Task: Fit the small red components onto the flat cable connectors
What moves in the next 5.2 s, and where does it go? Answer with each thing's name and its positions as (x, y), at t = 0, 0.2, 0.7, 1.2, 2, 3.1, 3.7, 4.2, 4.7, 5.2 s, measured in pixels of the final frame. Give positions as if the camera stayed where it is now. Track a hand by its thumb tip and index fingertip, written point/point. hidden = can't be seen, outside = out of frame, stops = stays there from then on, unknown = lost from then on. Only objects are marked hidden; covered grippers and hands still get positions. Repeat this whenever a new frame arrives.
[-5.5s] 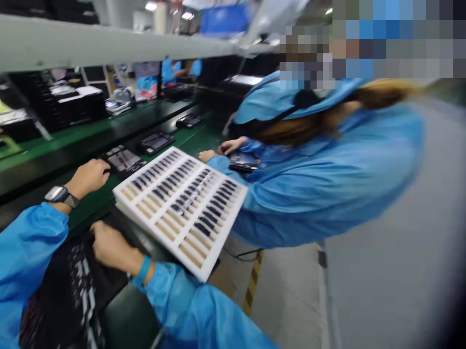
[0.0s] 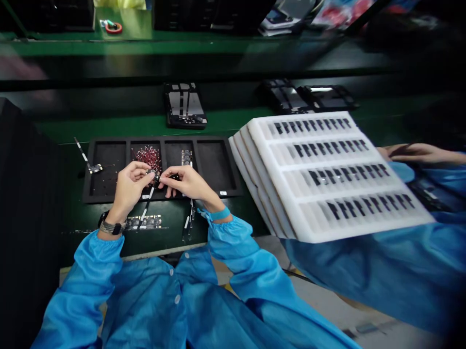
black flat cable with white labels and connector board: (149, 198) (151, 200) (150, 201) (150, 202) (153, 204) (143, 197) (130, 184) (135, 165) (107, 137) (135, 158)
left hand: (157, 174)/(149, 169) (159, 176)/(152, 172) (160, 178)/(152, 174) (160, 181)/(152, 177) (165, 184)/(152, 179) (140, 170)/(130, 169) (110, 161)/(105, 160) (109, 160)/(108, 149) (93, 155)/(85, 151) (133, 164)/(125, 163)
right hand: (158, 180)/(160, 183) (157, 182)/(161, 185) (157, 183)/(161, 187) (157, 187)/(163, 189) (158, 188)/(161, 187) (148, 168)/(164, 174) (148, 150)/(146, 152) (144, 142)/(143, 143) (148, 153)/(149, 155) (138, 170)/(140, 174)

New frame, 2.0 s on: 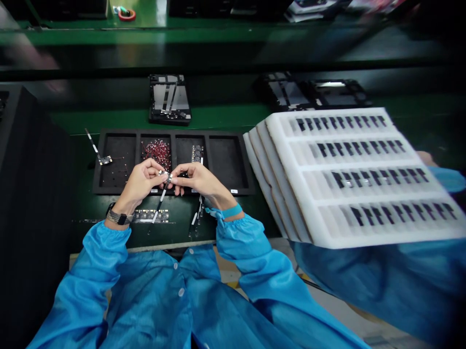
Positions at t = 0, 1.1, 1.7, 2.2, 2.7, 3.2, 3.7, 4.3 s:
black flat cable with white labels and connector board: (162, 198) (152, 191) (140, 177) (144, 157) (117, 128) (146, 150) (146, 152) (148, 154)
left hand: (175, 178)/(161, 173) (150, 163)/(139, 162) (120, 153)/(115, 151) (119, 151)/(118, 141) (104, 146)/(95, 141) (143, 157)/(135, 155) (146, 158)/(138, 158) (148, 157)/(138, 159)
right hand: (168, 181)/(171, 181) (157, 161)/(174, 168) (157, 144)/(155, 145) (154, 135)/(153, 136) (159, 146)/(159, 148) (148, 163)/(150, 167) stops

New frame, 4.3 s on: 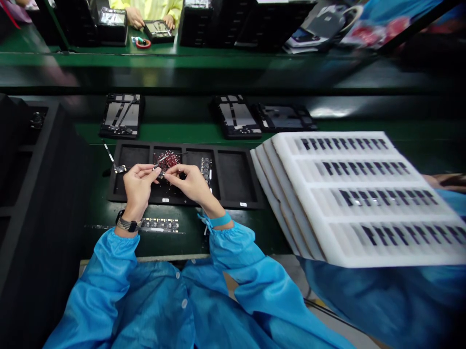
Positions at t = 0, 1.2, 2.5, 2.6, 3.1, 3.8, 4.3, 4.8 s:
black flat cable with white labels and connector board: (163, 165) (179, 55) hidden hidden hidden hidden hidden hidden
black flat cable with white labels and connector board: hidden hidden (130, 231) (130, 231) (130, 229) (181, 195) (181, 199) (185, 199)
left hand: (164, 168)/(153, 168) (187, 95)/(194, 85) (173, 228)/(175, 221) (172, 228)/(175, 223) (174, 223)/(174, 225) (193, 174)/(185, 169) (196, 177)/(185, 173) (195, 178)/(185, 176)
right hand: (164, 175)/(165, 179) (227, 150)/(228, 149) (205, 161)/(208, 167) (204, 163)/(204, 166) (203, 164)/(199, 167) (195, 176)/(193, 182) (190, 181)/(189, 187) (191, 183)/(190, 185)

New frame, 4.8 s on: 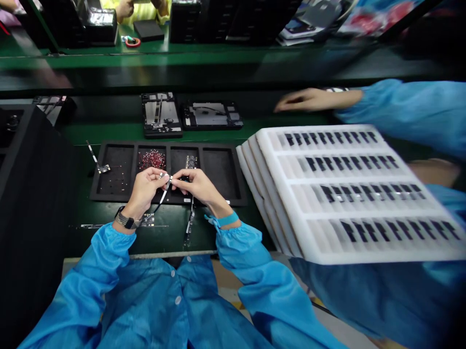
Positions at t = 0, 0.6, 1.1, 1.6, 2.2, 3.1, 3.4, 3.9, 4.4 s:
black flat cable with white labels and connector board: (162, 198) (161, 197) (142, 178) (126, 167) (117, 141) (139, 155) (139, 154) (140, 156) (141, 158)
left hand: (173, 177)/(165, 175) (170, 176)/(164, 173) (121, 159)/(118, 157) (99, 153)/(94, 152) (113, 155)/(108, 154) (138, 164)/(134, 161) (139, 165)/(136, 161) (142, 167)/(137, 163) (143, 168)/(137, 164)
right hand: (168, 182)/(171, 184) (167, 180)/(169, 182) (174, 160)/(172, 167) (153, 159)/(153, 161) (142, 156)/(148, 161) (137, 172)/(144, 176) (138, 173)/(145, 176) (143, 175)/(147, 178) (142, 174)/(146, 176)

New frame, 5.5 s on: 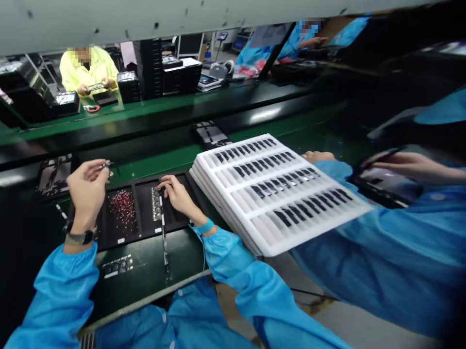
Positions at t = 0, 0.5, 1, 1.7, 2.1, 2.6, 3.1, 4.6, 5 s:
black flat cable with white labels and connector board: (110, 165) (218, 116) hidden hidden hidden hidden hidden hidden hidden
black flat cable with white labels and connector board: hidden hidden hidden (82, 288) (89, 271) (91, 271) (109, 242) (131, 246) (131, 247)
left hand: (111, 169)/(107, 163) (210, 127)/(213, 130) unknown
right hand: (165, 185)/(161, 182) (171, 190)/(164, 186) (173, 189)/(163, 184) (144, 198)/(145, 198) (143, 204)/(145, 205) (143, 205)/(145, 206) (137, 216)/(139, 217) (137, 224)/(140, 226) (138, 226)/(141, 228)

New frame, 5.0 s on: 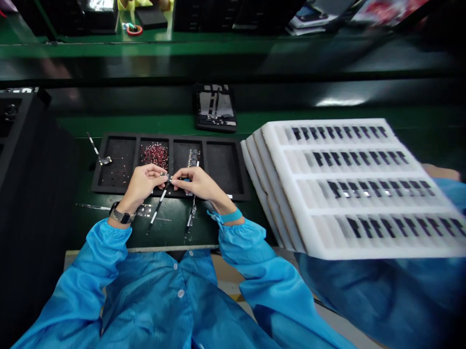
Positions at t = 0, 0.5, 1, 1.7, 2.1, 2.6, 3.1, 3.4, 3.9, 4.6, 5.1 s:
black flat cable with white labels and connector board: (160, 201) (161, 202) (160, 202) (121, 167) (124, 150) (125, 140) (141, 148) (143, 150) (158, 154) (154, 156) (154, 157)
left hand: (172, 179)/(166, 174) (172, 179)/(167, 175) (170, 178)/(166, 174) (101, 150)/(98, 145) (99, 151)/(96, 143) (108, 151)/(104, 144) (127, 155)/(124, 149) (137, 157)/(132, 152) (151, 163)/(146, 156) (159, 168)/(147, 164) (160, 169)/(148, 166)
right hand: (171, 182)/(172, 185) (170, 183)/(172, 185) (169, 182)/(171, 181) (159, 159)/(159, 160) (153, 158)/(161, 161) (151, 168)/(161, 168) (152, 174)/(155, 170) (152, 174)/(154, 173) (152, 173)/(153, 175) (154, 174)/(157, 177) (153, 175)/(157, 176)

